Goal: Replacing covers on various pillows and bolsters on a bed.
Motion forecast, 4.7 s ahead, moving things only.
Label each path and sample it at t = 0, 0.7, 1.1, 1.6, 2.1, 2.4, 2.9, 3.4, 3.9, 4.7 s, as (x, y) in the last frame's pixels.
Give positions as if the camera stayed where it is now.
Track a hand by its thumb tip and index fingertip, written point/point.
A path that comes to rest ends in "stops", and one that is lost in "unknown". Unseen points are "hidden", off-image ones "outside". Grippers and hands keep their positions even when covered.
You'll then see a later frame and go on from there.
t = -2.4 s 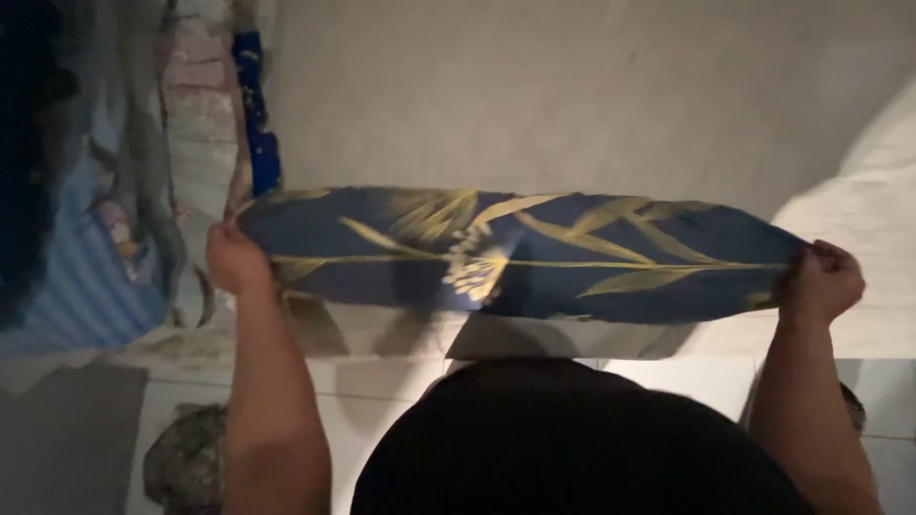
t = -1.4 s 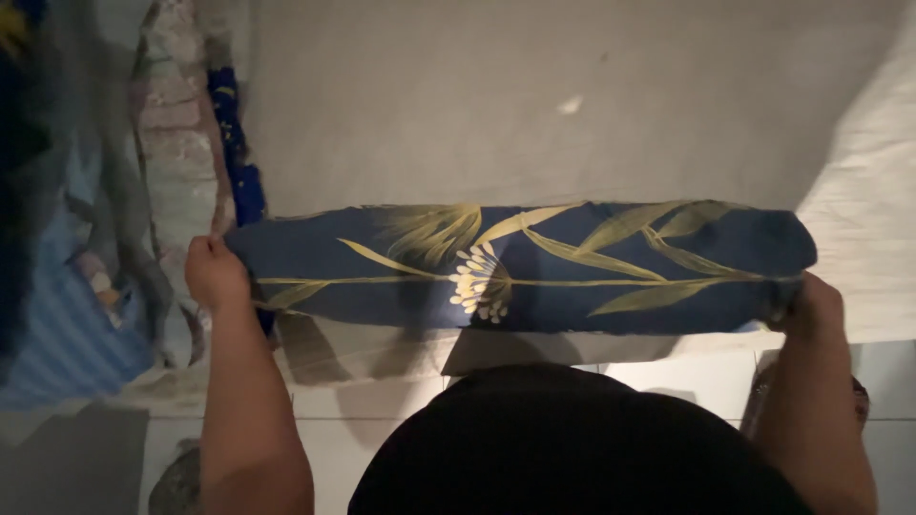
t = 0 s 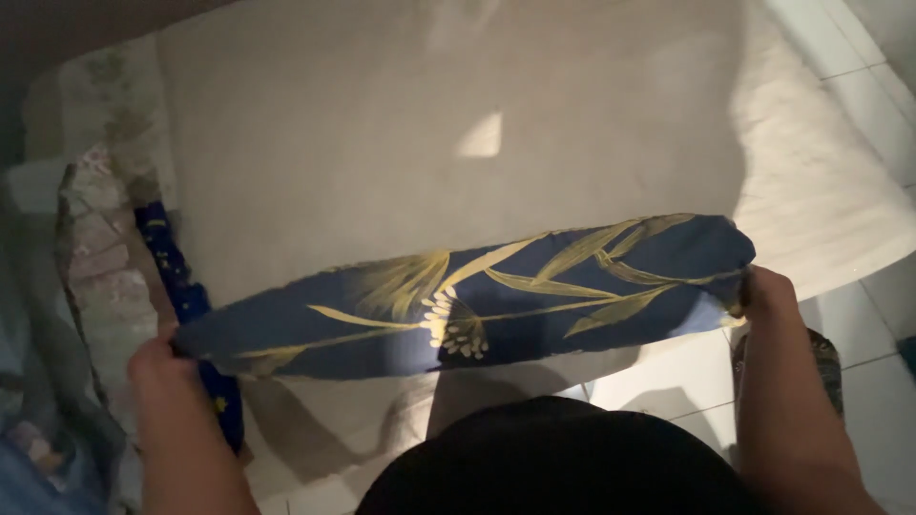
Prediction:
navy bolster with yellow floral print: (479, 300) (508, 316) (516, 305) (515, 320) (510, 303) (511, 302) (475, 350) (456, 352) (456, 354) (235, 302)
left hand: (170, 319)/(180, 313) (264, 390)/(265, 383) (238, 367)/(229, 357) (342, 346)/(319, 340) (345, 312)/(310, 305) (402, 358)/(417, 309) (367, 296)/(359, 266) (278, 361)/(244, 354) (368, 431)/(366, 366) (224, 398)/(208, 387)
right hand: (744, 257)/(732, 267) (725, 302)/(712, 306) (762, 280)/(756, 290) (640, 296)/(654, 265) (669, 264)/(679, 252) (598, 333)/(576, 277) (598, 223)/(590, 214) (654, 262)/(676, 237) (557, 380)/(534, 315) (278, 198)/(260, 180)

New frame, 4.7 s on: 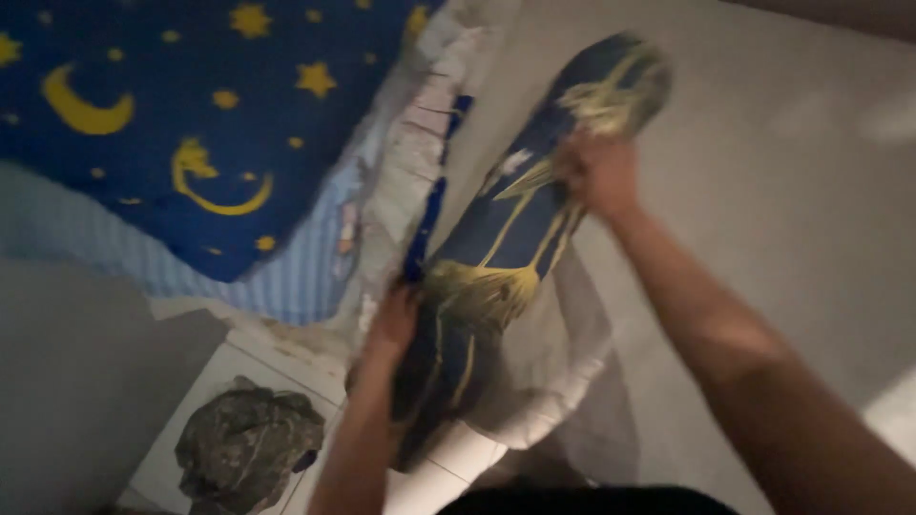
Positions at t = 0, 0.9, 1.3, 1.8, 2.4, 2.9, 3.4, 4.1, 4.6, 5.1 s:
navy bolster with yellow floral print: (508, 236) (541, 212) (496, 207) (482, 171) (364, 174) stops
left hand: (415, 296)/(408, 278) (537, 261)/(534, 236) (507, 251)/(505, 227) (491, 212)/(476, 181) (517, 316)/(503, 266) (702, 483)/(738, 425) outside outside outside outside
right hand: (565, 170)/(561, 146) (548, 224)/(561, 191) (514, 214)/(526, 185) (526, 200)/(534, 166) (607, 340)/(631, 296) outside outside outside outside outside

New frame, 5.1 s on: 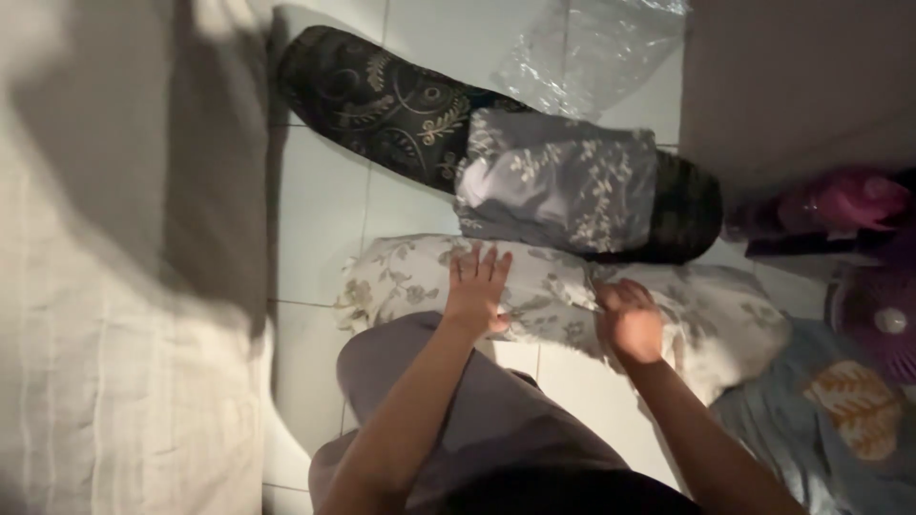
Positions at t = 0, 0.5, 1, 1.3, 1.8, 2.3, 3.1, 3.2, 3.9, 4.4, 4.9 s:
white floral bolster cover: (558, 300) (419, 215) outside (37, 380) (117, 388) (151, 362) (166, 362) (169, 359) (91, 391) (87, 368) (93, 357)
left hand: (508, 320)/(505, 251) (193, 320)/(179, 291) outside outside outside outside outside outside outside outside outside
right hand: (604, 308)/(597, 287) (336, 294)/(311, 274) outside outside outside outside outside outside outside outside outside

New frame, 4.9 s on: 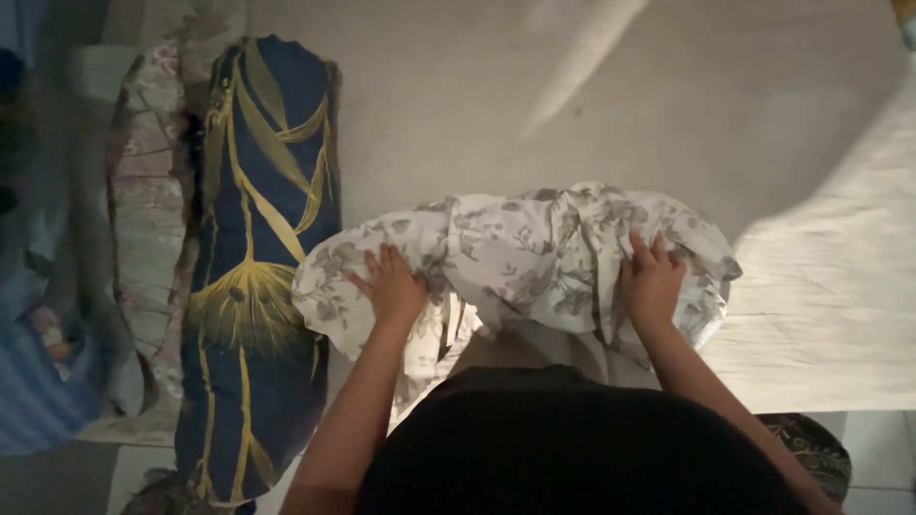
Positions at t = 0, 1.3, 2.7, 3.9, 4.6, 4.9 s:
white floral bolster cover: (518, 265) (497, 291) (519, 319) (548, 293) (533, 312) (495, 314)
red and pink plush character bolster: hidden hidden (597, 242) (623, 152) (576, 192) (516, 204)
left hand: (421, 275)/(391, 246) (562, 272)/(574, 259) (532, 196)/(525, 202) (554, 237)/(505, 166) (522, 241)/(499, 172) (457, 188)/(425, 142)
right hand: (625, 263)/(632, 232) (646, 272)/(681, 248) (689, 244)/(700, 226) (845, 36)/(872, 38) (606, 262)/(605, 193) (550, 308)/(538, 264)

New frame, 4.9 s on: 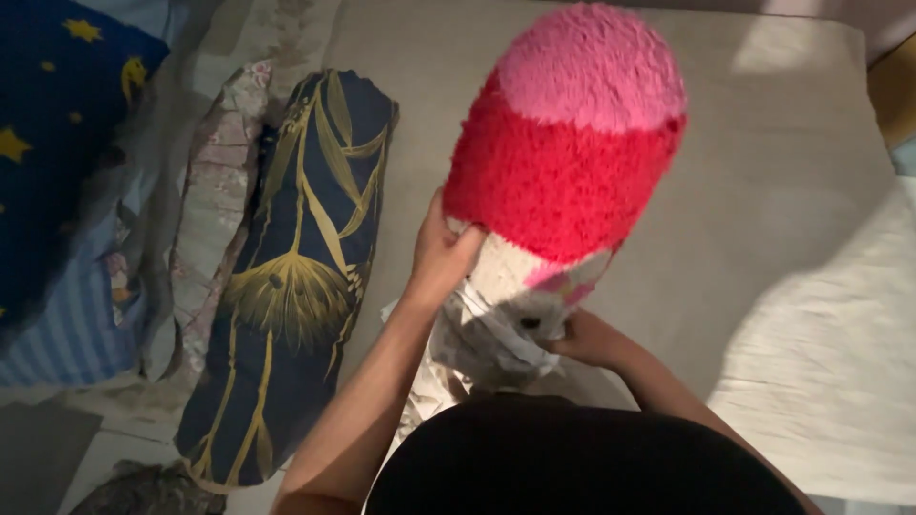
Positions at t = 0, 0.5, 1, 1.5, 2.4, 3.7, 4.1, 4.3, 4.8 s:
white floral bolster cover: (487, 348) (492, 335) (487, 340) (496, 341) (438, 374) (440, 364) (464, 323) (491, 301) (505, 350)
red and pink plush character bolster: (541, 236) (522, 219) (577, 255) (566, 240) (564, 250) (524, 313) stops
left hand: (484, 220)/(462, 177) (496, 319)/(494, 278) (498, 328)/(489, 309) (484, 340)/(463, 340) (464, 405)/(447, 384) (423, 312)/(445, 309) (421, 302)/(417, 297) (410, 253)/(407, 223) (459, 371)/(458, 350)
right hand: (539, 350)/(534, 309) (520, 289)/(562, 229) (564, 294)/(569, 312) (621, 227)/(607, 217) (522, 353)/(500, 339) (506, 372)/(490, 340) (579, 315)/(552, 317) (555, 287)/(567, 267) (550, 379)/(558, 368)

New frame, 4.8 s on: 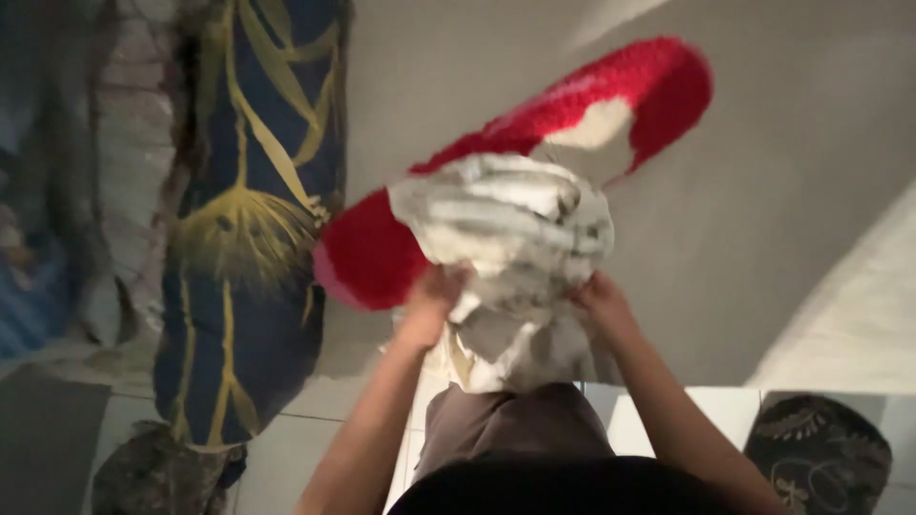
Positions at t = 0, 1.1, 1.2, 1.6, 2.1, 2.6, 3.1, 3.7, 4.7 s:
white floral bolster cover: (512, 265) (888, 369) outside outside outside outside outside outside outside
black bolster with gold pattern: (816, 465) (816, 465) (816, 465) (816, 465) (816, 465) (816, 465) (816, 465) outside outside
left hand: (464, 289)/(462, 267) (729, 211)/(728, 153) (820, 249)/(852, 208) outside outside outside (639, 495)/(668, 503) (673, 492)/(707, 496) outside/(765, 491)
right hand: (563, 290)/(572, 277) (839, 351)/(854, 349) outside/(915, 399) outside outside outside outside outside outside

